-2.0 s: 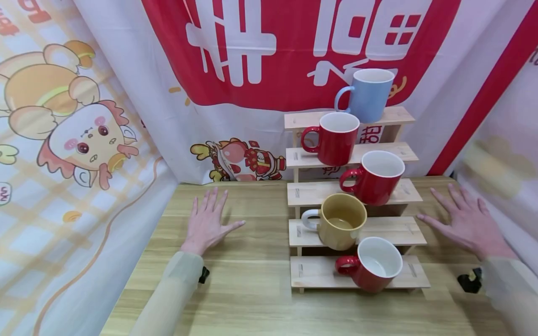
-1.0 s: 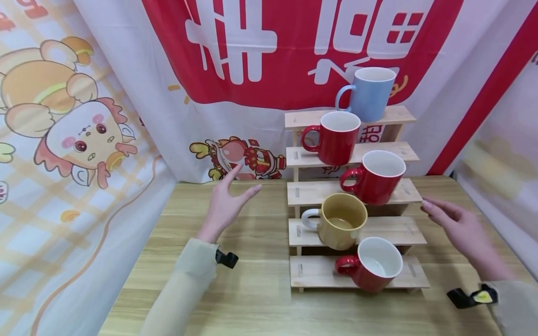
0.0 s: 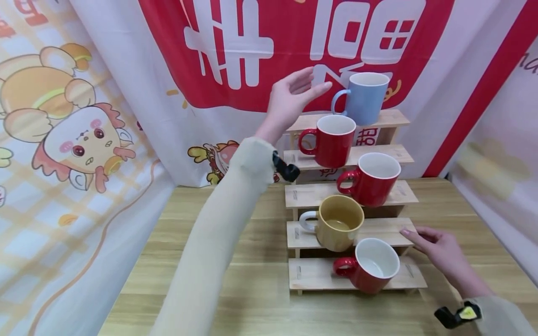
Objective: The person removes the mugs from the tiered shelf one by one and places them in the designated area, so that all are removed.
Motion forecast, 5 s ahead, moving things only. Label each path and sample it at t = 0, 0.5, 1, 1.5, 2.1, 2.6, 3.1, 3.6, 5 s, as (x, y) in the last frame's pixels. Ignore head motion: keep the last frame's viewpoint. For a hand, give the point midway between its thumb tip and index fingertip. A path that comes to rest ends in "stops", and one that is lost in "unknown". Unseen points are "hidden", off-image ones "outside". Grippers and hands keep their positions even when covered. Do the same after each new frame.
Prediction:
light blue mug: (366, 98) (366, 98) (364, 97) (344, 98) (322, 99) (322, 98) (300, 96) (252, 113) (191, 185)
left hand: (315, 77) (336, 97) (334, 100) (312, 100) (296, 96) (298, 94) (277, 93) (229, 113) (177, 191)

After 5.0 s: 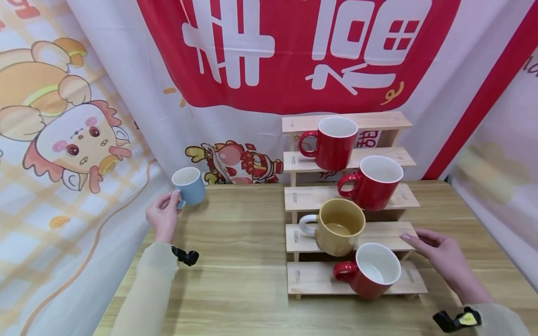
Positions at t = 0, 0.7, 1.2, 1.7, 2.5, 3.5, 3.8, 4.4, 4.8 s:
light blue mug: (189, 186) (183, 195) (185, 195) (184, 203) stops
left hand: (174, 191) (171, 202) (170, 202) (175, 174) (250, 140) (305, 134) (308, 132) stops

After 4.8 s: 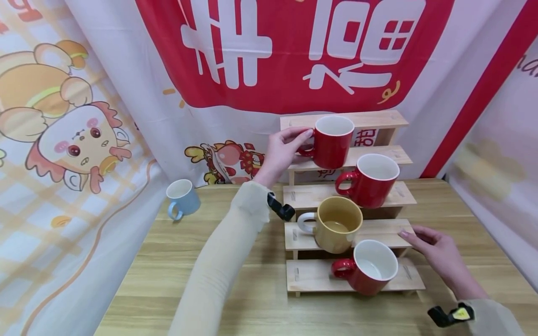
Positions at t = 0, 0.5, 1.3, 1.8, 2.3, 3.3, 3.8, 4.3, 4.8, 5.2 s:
red mug: (332, 142) (323, 142) (259, 144) (225, 156) (220, 178) (215, 195) (209, 193) stops
left hand: (307, 130) (298, 133) (232, 140) (199, 156) (197, 180) (199, 198) (195, 195) (196, 199) (194, 196) (200, 171)

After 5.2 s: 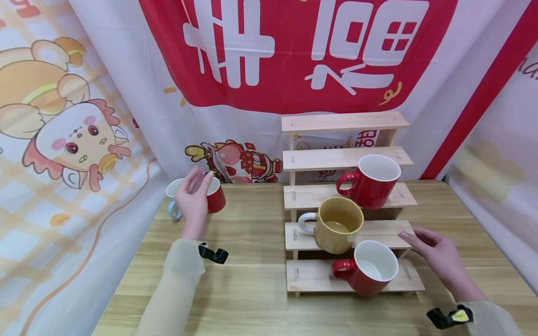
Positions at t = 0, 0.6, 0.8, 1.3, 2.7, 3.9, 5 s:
red mug: (375, 181) (375, 181) (375, 181) (375, 181) (375, 181) (348, 157) (252, 164)
left hand: (201, 170) (280, 160) (303, 164) (338, 171) (350, 177) (320, 157) (227, 171)

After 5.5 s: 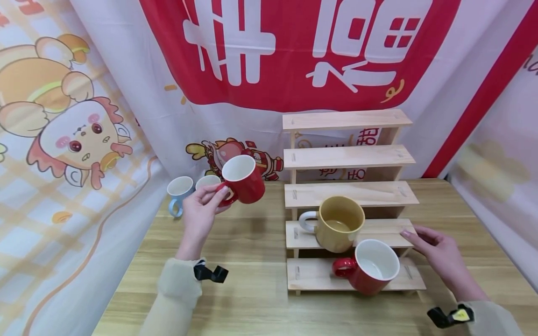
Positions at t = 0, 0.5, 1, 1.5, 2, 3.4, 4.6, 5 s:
red mug: (244, 178) (242, 194) (240, 196) (239, 192) stops
left hand: (222, 186) (224, 200) (227, 200) (227, 197) (226, 197) (216, 193) (274, 196) (299, 212)

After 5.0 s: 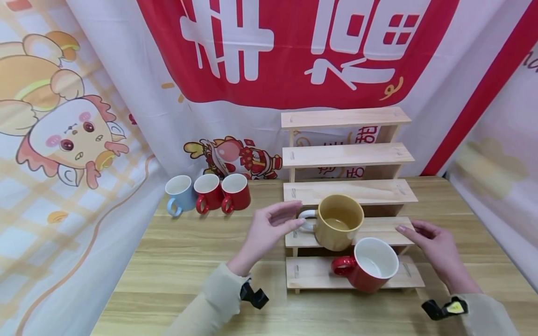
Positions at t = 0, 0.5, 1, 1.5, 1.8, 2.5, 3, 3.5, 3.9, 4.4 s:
yellow mug with white handle: (339, 222) (339, 222) (339, 222) (339, 222) (338, 221) (303, 215) (264, 209) (220, 205) (189, 207) (173, 222)
left hand: (298, 211) (310, 212) (311, 213) (310, 212) (309, 212) (273, 210) (235, 208) (193, 211) (166, 218) (156, 232)

